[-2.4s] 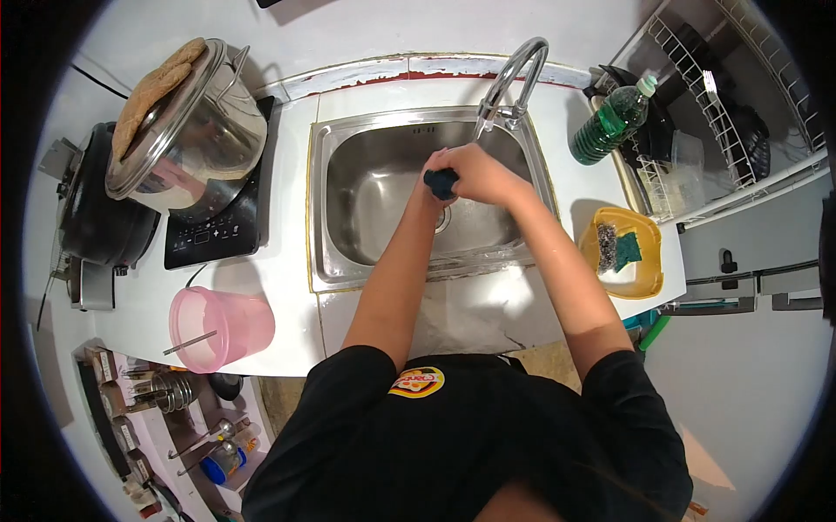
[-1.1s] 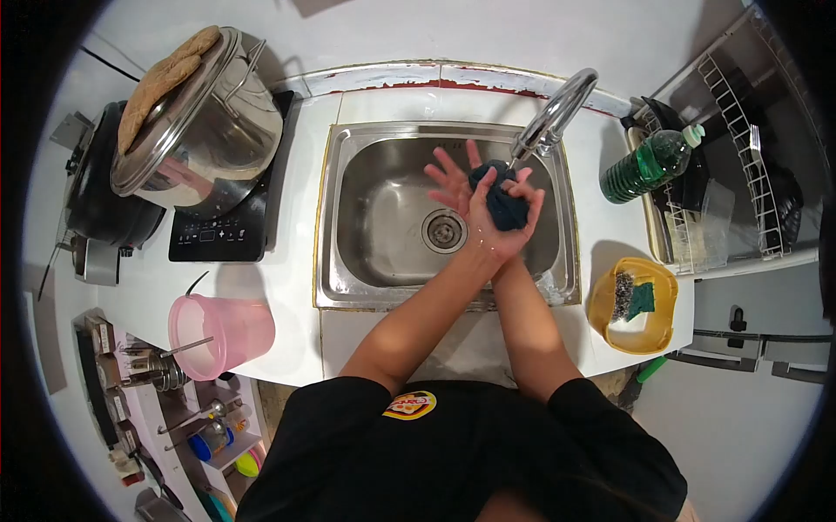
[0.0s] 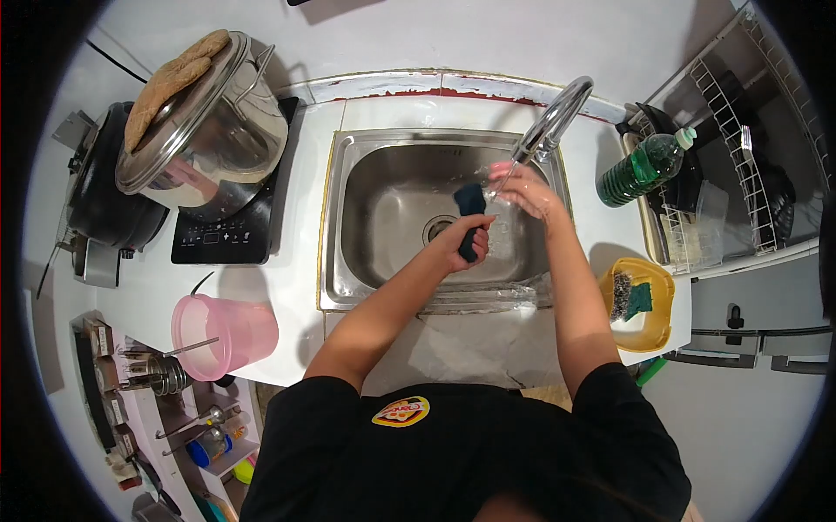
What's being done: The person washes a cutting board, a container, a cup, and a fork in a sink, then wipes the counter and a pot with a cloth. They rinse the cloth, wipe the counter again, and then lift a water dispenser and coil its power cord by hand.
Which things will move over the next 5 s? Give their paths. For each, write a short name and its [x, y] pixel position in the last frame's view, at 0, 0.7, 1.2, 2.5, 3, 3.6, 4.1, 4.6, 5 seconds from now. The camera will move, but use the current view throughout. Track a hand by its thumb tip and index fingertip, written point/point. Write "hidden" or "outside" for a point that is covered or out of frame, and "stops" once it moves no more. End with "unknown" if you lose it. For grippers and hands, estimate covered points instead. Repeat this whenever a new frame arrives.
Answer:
teal cloth: [469, 217] [502, 209] [469, 230] [402, 258] [343, 453] [196, 451] [164, 315] [138, 305] [88, 234]
left hand: [488, 216]/[481, 224] [497, 189]/[504, 183] [495, 240]/[485, 241] [414, 293]/[386, 249] [301, 447]/[297, 440] [163, 433]/[157, 425] [118, 378]/[120, 373] [50, 241]/[52, 235] [75, 151]/[77, 138]
right hand: [500, 180]/[496, 170] [511, 172]/[499, 150] [452, 199]/[451, 197] [393, 215]/[404, 207] [366, 444]/[377, 434] [194, 443]/[187, 441] [159, 335]/[154, 309] [131, 315]/[132, 302] [83, 239]/[88, 215]

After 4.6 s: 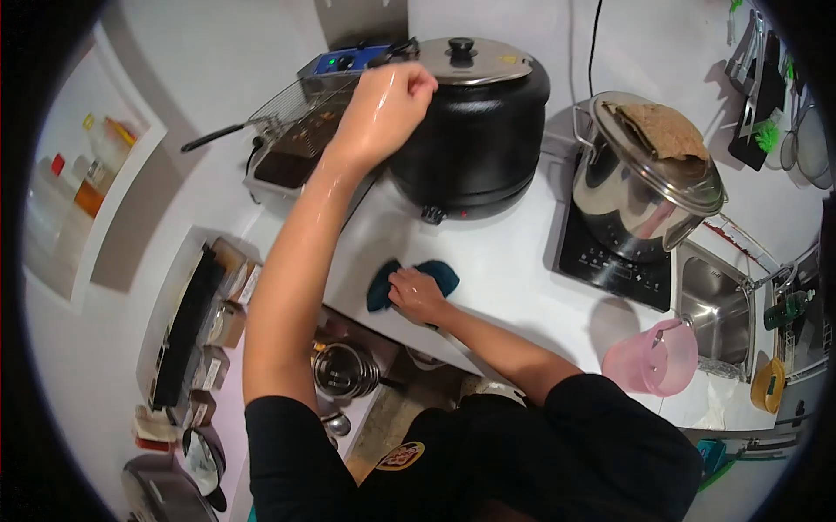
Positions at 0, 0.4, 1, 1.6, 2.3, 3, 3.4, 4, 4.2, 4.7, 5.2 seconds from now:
teal cloth: [411, 283] [531, 172] [421, 116] [544, 108] [514, 113] [489, 247] [475, 273] [518, 251] [443, 269] [397, 201] [481, 298]
steel soup kettle lid with black knob: [464, 60] [467, 60] [443, 7] outside [400, 2] [313, 41] [315, 75] [325, 87] [297, 111] hidden hidden
left hand: [427, 88]/[427, 86] [481, 41]/[473, 29] outside/[438, 3] outside outside [296, 42]/[308, 37] [302, 82]/[312, 73] [322, 97]/[341, 86] [334, 124]/[358, 120] [238, 323]/[257, 318] [429, 436]/[437, 431]
right hand: [394, 290]/[392, 274] [534, 161]/[537, 141] [379, 124]/[389, 116] [519, 100]/[525, 83] [492, 106]/[496, 89] [492, 252]/[488, 237] [459, 294]/[466, 288] [489, 252]/[505, 246] [414, 280]/[430, 269] [367, 203]/[379, 195] [453, 318]/[465, 304]

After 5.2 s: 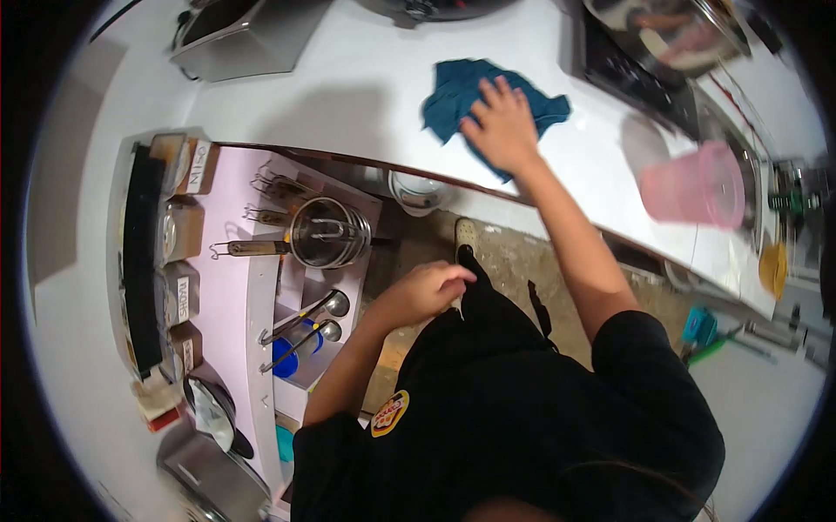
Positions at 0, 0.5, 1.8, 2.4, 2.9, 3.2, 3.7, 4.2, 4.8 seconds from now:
teal cloth: [486, 110] [566, 162] [562, 145] [574, 159] [585, 158] stops
round water dispenser lid with steel underside: [418, 185] [419, 195] [449, 230] [406, 151] [411, 84] stops
white electric water dispenser: [422, 196] [422, 196] [422, 196] [422, 196] [422, 196] [422, 196] [425, 209] [461, 240] [572, 436]
left hand: [462, 286]/[469, 278] [436, 203]/[434, 194] [448, 232]/[432, 221] [318, 208]/[351, 155] [362, 150]/[361, 134] [442, 235]/[441, 219] [429, 215]/[426, 202] [462, 249]/[455, 237] [570, 430]/[570, 426]
right hand: [463, 126]/[474, 110] [564, 193]/[574, 178] [547, 155]/[561, 135] [581, 203]/[584, 183] [592, 331]/[594, 318] [556, 374]/[558, 365] [523, 421]/[524, 418] [513, 377]/[521, 363] [574, 433]/[572, 435]

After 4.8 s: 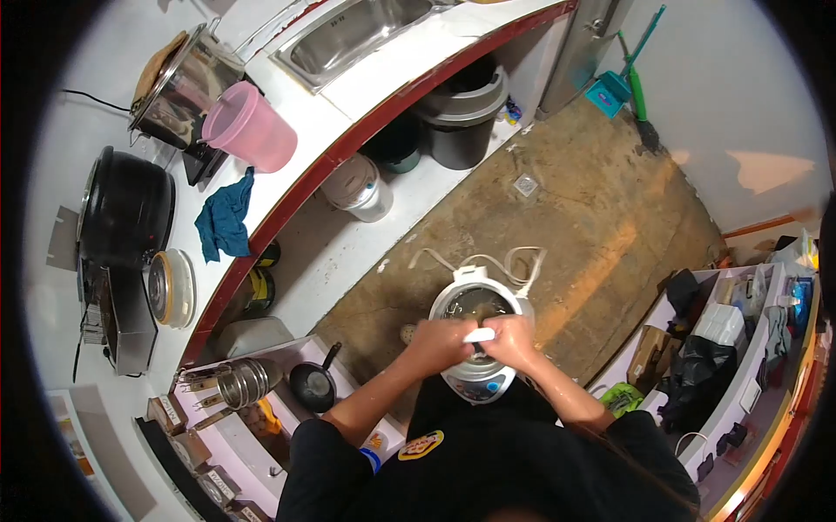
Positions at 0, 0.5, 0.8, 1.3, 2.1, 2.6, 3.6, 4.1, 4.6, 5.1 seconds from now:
white electric water dispenser: [479, 339] [641, 269] outside outside [318, 1] [320, 26] [315, 18] stops
white power cord: [503, 265] [503, 265] [503, 265] [503, 265] [461, 104] [483, 117] [411, 134] [458, 225] [430, 225] [439, 161]
left hand: [462, 338]/[457, 335] [689, 150]/[681, 136] unknown
right hand: [483, 334]/[488, 336] [746, 221]/[746, 222] unknown

